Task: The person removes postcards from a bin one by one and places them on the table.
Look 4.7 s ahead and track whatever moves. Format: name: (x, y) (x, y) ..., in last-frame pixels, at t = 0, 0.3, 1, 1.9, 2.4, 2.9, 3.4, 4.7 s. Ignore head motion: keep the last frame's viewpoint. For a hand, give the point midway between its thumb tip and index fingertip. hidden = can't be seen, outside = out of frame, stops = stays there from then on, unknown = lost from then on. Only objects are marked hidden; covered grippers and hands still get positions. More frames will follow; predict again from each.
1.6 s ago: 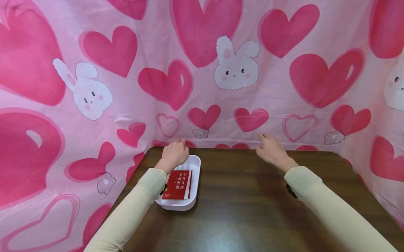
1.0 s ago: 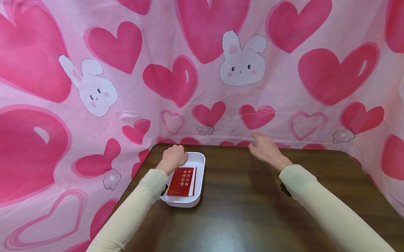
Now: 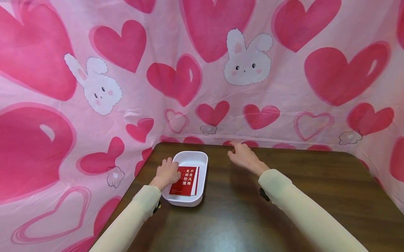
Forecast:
right hand: (229, 148) (226, 151) (219, 156) (194, 175) (187, 183) (186, 185) (187, 189) (189, 186)

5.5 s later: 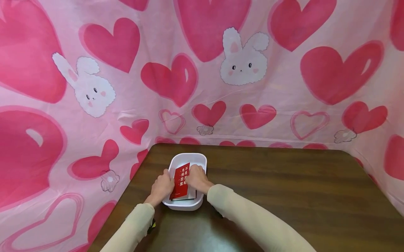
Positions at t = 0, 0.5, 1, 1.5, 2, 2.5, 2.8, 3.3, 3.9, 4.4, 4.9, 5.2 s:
red postcard with white Chinese text: (181, 181) (186, 179) (191, 174) (199, 170) (205, 165) (218, 161) (223, 161) (226, 168) (226, 170) stops
right hand: (187, 179) (194, 177) (200, 172) (206, 168) (213, 162) (227, 160) (233, 160) (236, 167) (237, 172) stops

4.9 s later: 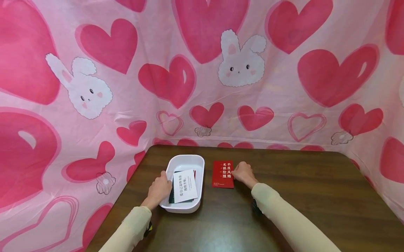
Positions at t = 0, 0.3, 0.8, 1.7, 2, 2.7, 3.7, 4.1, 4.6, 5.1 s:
right hand: (234, 176) (233, 174) (230, 183) (229, 184) (229, 184) (229, 180) (226, 164) (220, 154) (207, 152) (196, 158)

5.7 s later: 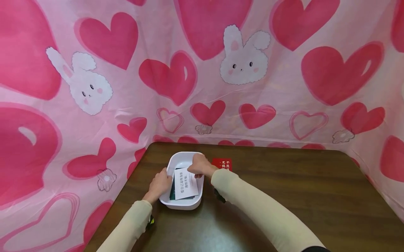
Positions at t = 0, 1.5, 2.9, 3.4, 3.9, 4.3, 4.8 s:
white postcard with dark Chinese text: (186, 183) (184, 185) (181, 180) (184, 179) (186, 176) (188, 173) (191, 170)
right hand: (191, 171) (184, 184) (188, 176) (188, 176) (190, 171) (194, 170) (197, 168)

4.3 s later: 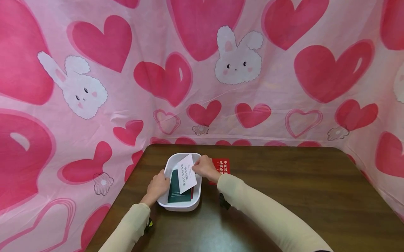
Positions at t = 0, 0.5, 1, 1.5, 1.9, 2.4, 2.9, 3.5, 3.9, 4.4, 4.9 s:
white postcard with dark Chinese text: (186, 174) (189, 170) (198, 166) (205, 164) (210, 162) (217, 162) (224, 166) (230, 168) (232, 171) stops
right hand: (192, 171) (195, 168) (205, 163) (213, 161) (219, 161) (226, 161) (234, 167) (239, 170) (242, 172) stops

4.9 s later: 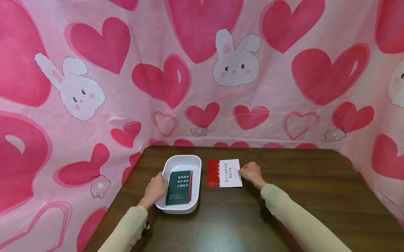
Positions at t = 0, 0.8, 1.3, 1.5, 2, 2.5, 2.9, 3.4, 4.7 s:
right hand: (241, 174) (241, 174) (239, 174) (239, 174) (238, 175) (237, 174) (238, 174) (239, 174) (232, 155)

